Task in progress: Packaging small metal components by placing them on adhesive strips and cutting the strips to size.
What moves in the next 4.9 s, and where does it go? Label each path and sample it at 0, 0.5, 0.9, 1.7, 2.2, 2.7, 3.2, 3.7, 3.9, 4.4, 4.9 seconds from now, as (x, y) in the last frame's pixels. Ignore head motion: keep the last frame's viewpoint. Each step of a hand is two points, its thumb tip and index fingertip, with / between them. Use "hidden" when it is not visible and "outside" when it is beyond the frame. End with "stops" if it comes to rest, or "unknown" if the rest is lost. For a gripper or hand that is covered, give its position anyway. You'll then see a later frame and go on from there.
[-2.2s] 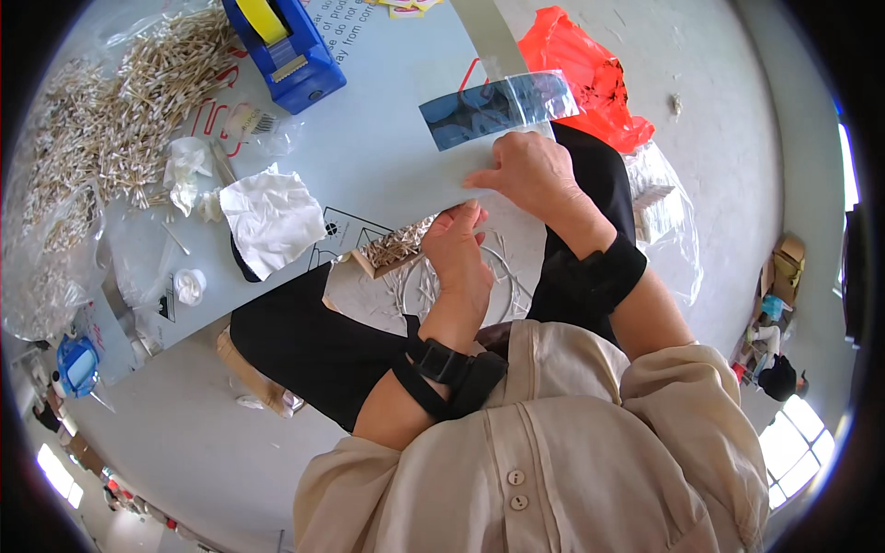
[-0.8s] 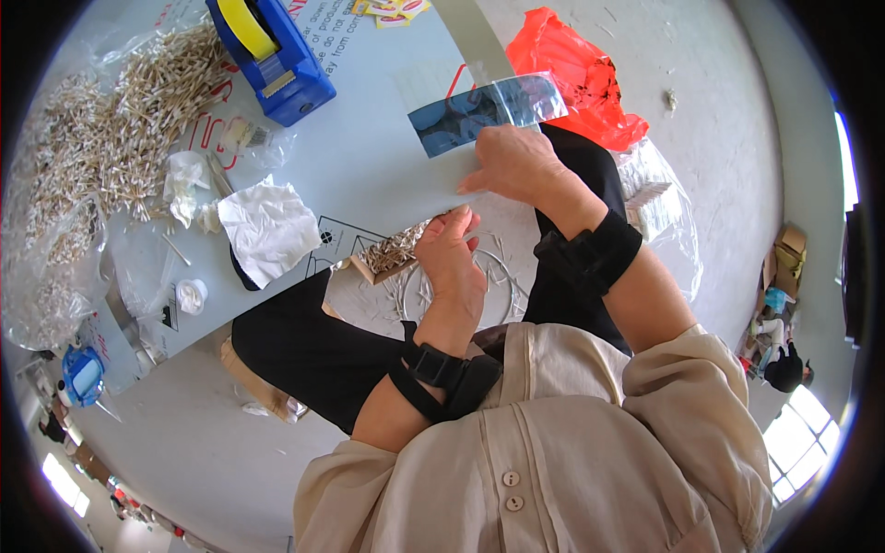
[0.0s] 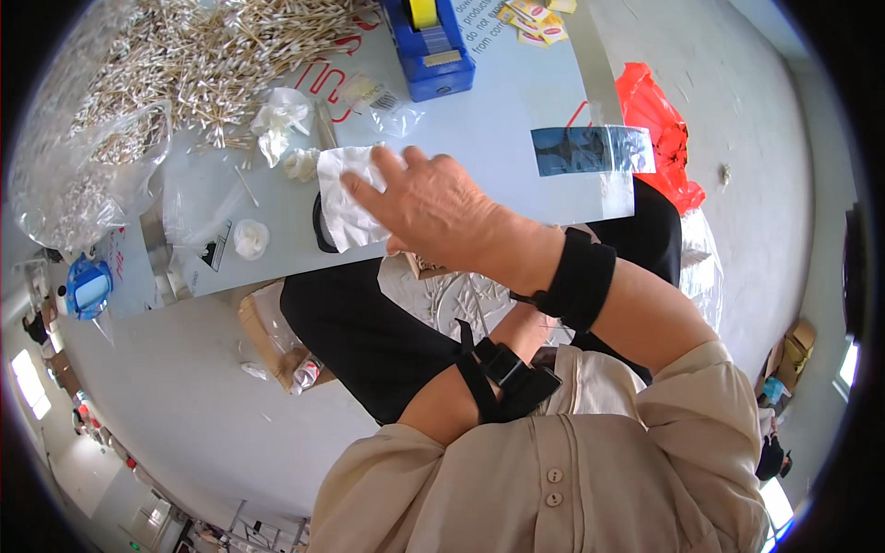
dark blue-handled scissors: (330, 163) (330, 163) (339, 169) (399, 211) (640, 241) (644, 243) (640, 227) (636, 223) (634, 219) (626, 211) (625, 211)
white tissue sheet: (351, 194) (283, 80) stops
left hand: (536, 231)/(542, 230) (554, 243)/(562, 242) (559, 226)/(564, 235) (559, 228)/(555, 231) (547, 229)/(547, 233) (541, 231)/(541, 234) stops
right hand: (397, 234)/(385, 195) (344, 177)/(359, 149) (348, 216)/(356, 192) (439, 257)/(450, 236) (645, 299)/(641, 260) (656, 268)/(659, 270) (651, 243)/(657, 254) (647, 239)/(654, 248) (645, 236)/(653, 244) (639, 224)/(647, 234) (639, 225)/(646, 235)

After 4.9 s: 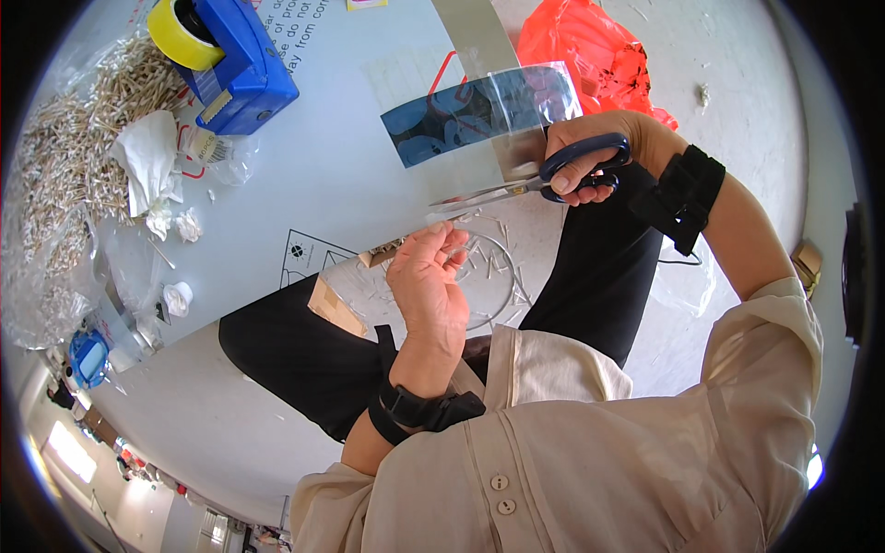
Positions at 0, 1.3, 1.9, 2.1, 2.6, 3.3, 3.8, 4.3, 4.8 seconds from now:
dark blue-handled scissors: (535, 182) (535, 187) (533, 186) (531, 183) (539, 192) (566, 186) (581, 275) (346, 267) (247, 228)
small clear tape scrap: hidden hidden hidden hidden hidden (320, 143) (296, 163) (206, 265) (176, 231)
right hand: (559, 197)/(580, 202) (566, 212)/(582, 204) (554, 213)/(576, 204) (552, 211)/(579, 199) (568, 222)/(590, 208) (571, 226)/(583, 240) (569, 316)/(569, 319) (388, 284)/(399, 263) (291, 231)/(291, 218)

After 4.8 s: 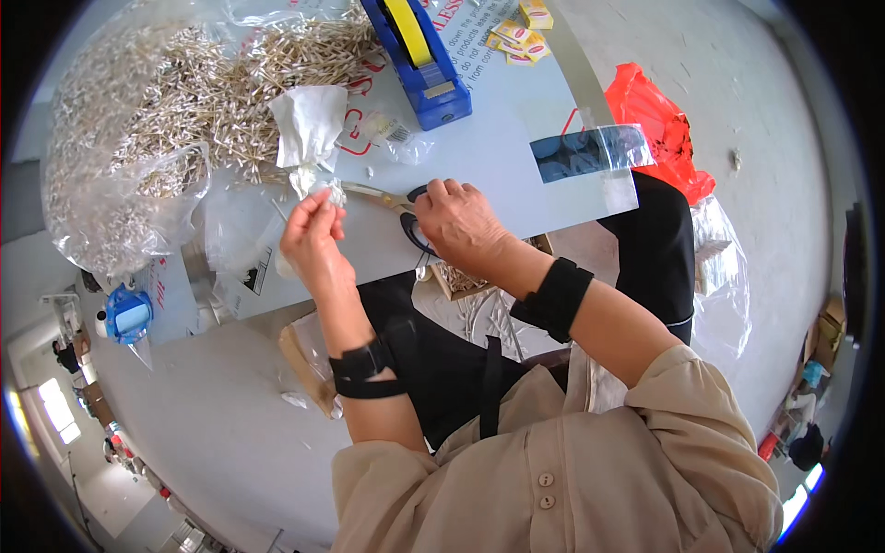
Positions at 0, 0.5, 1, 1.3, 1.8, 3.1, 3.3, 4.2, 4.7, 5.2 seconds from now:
small crumpled tissue wad: (333, 195) (333, 195) (333, 195) (326, 187) (353, 181) (406, 195) (416, 198) (364, 178) stops
small clear tape scrap: (324, 192) (288, 173) (302, 206) (287, 201) (343, 181) hidden hidden hidden hidden hidden
long clear tape strip: hidden hidden hidden hidden hidden hidden hidden hidden (416, 95) (448, 151)
left hand: (331, 201)/(327, 190) (283, 178)/(286, 167) (304, 214)/(303, 201) (291, 210)/(292, 202) (342, 180)/(351, 189) (429, 203)/(407, 171) (427, 204)/(409, 190) (348, 189)/(339, 187) (432, 114)/(405, 112) (424, 112)/(395, 127)
right hand: (433, 223)/(436, 211) (368, 184)/(362, 158) (332, 175)/(324, 160) (335, 199)/(335, 185) (354, 185)/(353, 182) (408, 174)/(409, 184) (417, 185)/(410, 193) (428, 79)/(436, 82) (422, 77)/(434, 86) (461, 198)/(473, 216)

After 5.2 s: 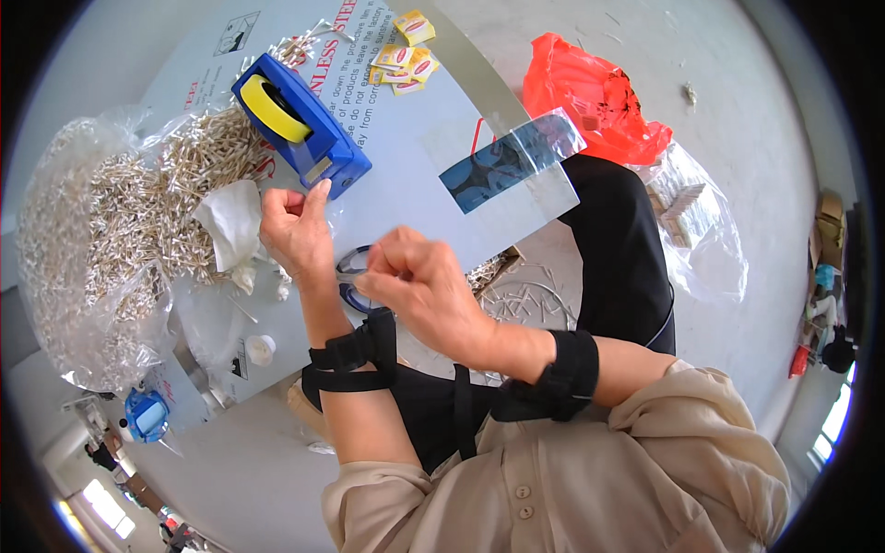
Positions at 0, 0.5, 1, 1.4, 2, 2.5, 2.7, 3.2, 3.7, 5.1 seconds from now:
long clear tape strip: (342, 232) (367, 257) (410, 344) (407, 331) (391, 284) (386, 250) (387, 251) (384, 249) (428, 237) (448, 208)
left hand: (326, 182)/(303, 206) (328, 182)/(307, 207) (391, 203)/(381, 188) (457, 185)/(425, 132) (323, 211)/(335, 201) (309, 172)/(317, 178) (317, 172)/(322, 175) (328, 169)/(324, 179) (379, 158)/(370, 156) (414, 142)/(408, 140)
right hand: (367, 277)/(386, 287) (419, 339)/(433, 347) (423, 353)/(438, 367) (428, 354)/(443, 367) (438, 342)/(446, 351) (448, 314)/(454, 324) (446, 316)/(447, 326) (439, 314)/(446, 326) (469, 305)/(476, 320) (481, 266)/(487, 289)

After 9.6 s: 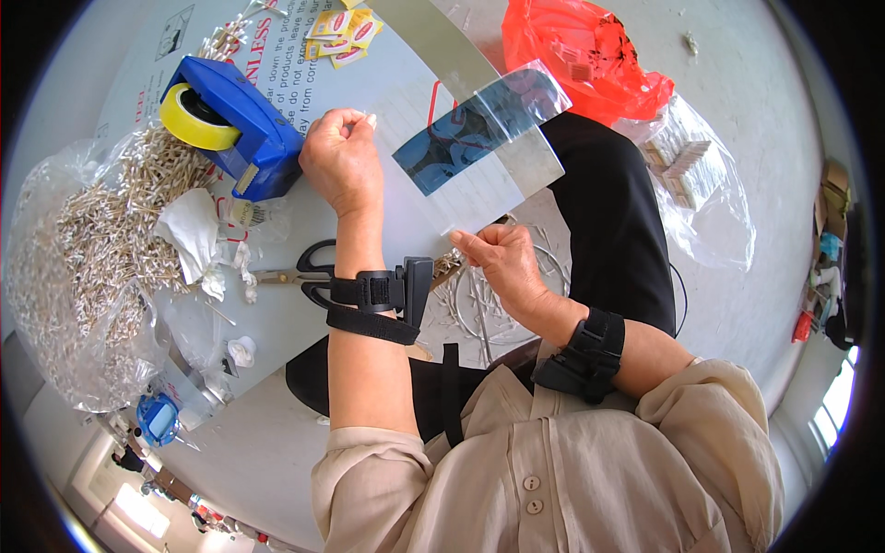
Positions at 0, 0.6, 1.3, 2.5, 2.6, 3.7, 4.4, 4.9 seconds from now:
left hand: (370, 123)/(359, 123) (354, 112)/(339, 119) (394, 164)/(369, 116) (408, 189)/(382, 124) (409, 190)/(382, 125) (422, 235)/(420, 167) (442, 282)/(445, 205) (440, 298)/(451, 225)

